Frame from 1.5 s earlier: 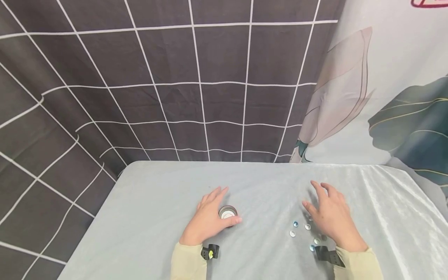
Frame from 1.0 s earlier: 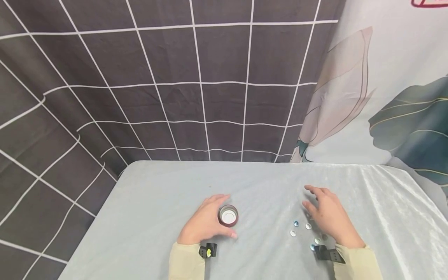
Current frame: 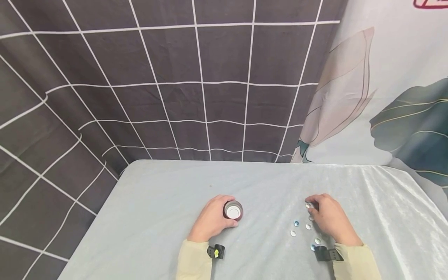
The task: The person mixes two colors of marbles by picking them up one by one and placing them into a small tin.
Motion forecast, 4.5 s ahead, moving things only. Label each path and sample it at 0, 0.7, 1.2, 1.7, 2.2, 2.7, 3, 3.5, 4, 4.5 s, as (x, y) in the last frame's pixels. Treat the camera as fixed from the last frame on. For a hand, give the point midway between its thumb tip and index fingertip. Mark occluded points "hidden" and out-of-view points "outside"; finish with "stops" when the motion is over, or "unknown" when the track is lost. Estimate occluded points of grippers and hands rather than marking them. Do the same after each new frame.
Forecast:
small round dark red tin: (233, 211) (238, 206) (250, 202) stops
clear flat glass marble: (309, 205) (308, 204) (308, 202) (307, 199) (304, 196) (294, 194) (289, 192) (277, 192) (265, 196) (259, 198)
left hand: (239, 213) (243, 209) (254, 203) (258, 204) stops
right hand: (313, 206) (313, 206) (312, 204) (312, 201) (308, 198) (298, 195) (292, 193) (279, 192) (268, 196) (261, 200)

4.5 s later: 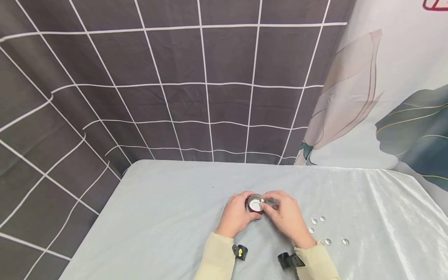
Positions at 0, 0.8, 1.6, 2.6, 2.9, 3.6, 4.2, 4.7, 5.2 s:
right hand: (264, 202) (264, 205) (271, 200) (297, 201) (303, 203) (316, 209) (325, 214) (327, 218) (327, 220)

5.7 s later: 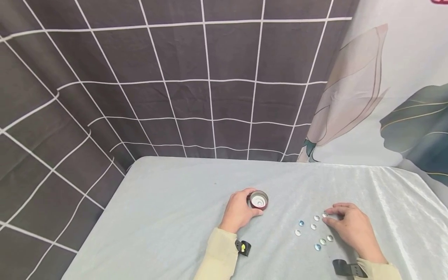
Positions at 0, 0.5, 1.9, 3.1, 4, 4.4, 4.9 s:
clear flat glass marble: (324, 215) (325, 214) (309, 202) (280, 196) (266, 197) (263, 200) (262, 201)
right hand: (330, 217) (329, 216) (313, 203) (283, 198) (268, 200) stops

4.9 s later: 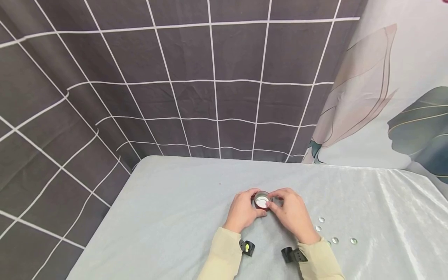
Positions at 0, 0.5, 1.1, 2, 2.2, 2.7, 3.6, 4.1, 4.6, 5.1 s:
right hand: (272, 201) (276, 200) (292, 199) (309, 200) (313, 201) (321, 203) (325, 207) (325, 213) (325, 216) (325, 218)

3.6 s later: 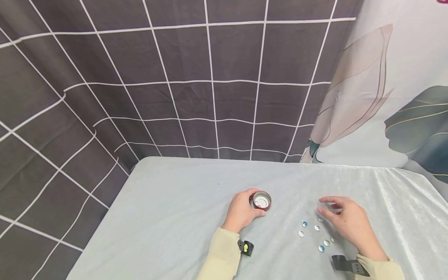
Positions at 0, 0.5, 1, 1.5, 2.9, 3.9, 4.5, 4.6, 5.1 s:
right hand: (324, 207) (323, 212) (324, 216) stops

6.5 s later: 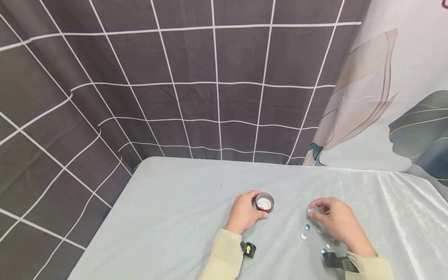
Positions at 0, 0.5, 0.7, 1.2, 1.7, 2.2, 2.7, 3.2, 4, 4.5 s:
clear flat glass marble: (310, 210) (304, 205) (301, 204) (293, 201) (285, 199) (277, 200) (274, 200) (271, 202) (268, 205) hidden
right hand: (313, 212) (306, 208) (304, 206) (295, 203) (287, 201) (281, 202) (277, 204) (275, 206) (274, 208) (277, 206)

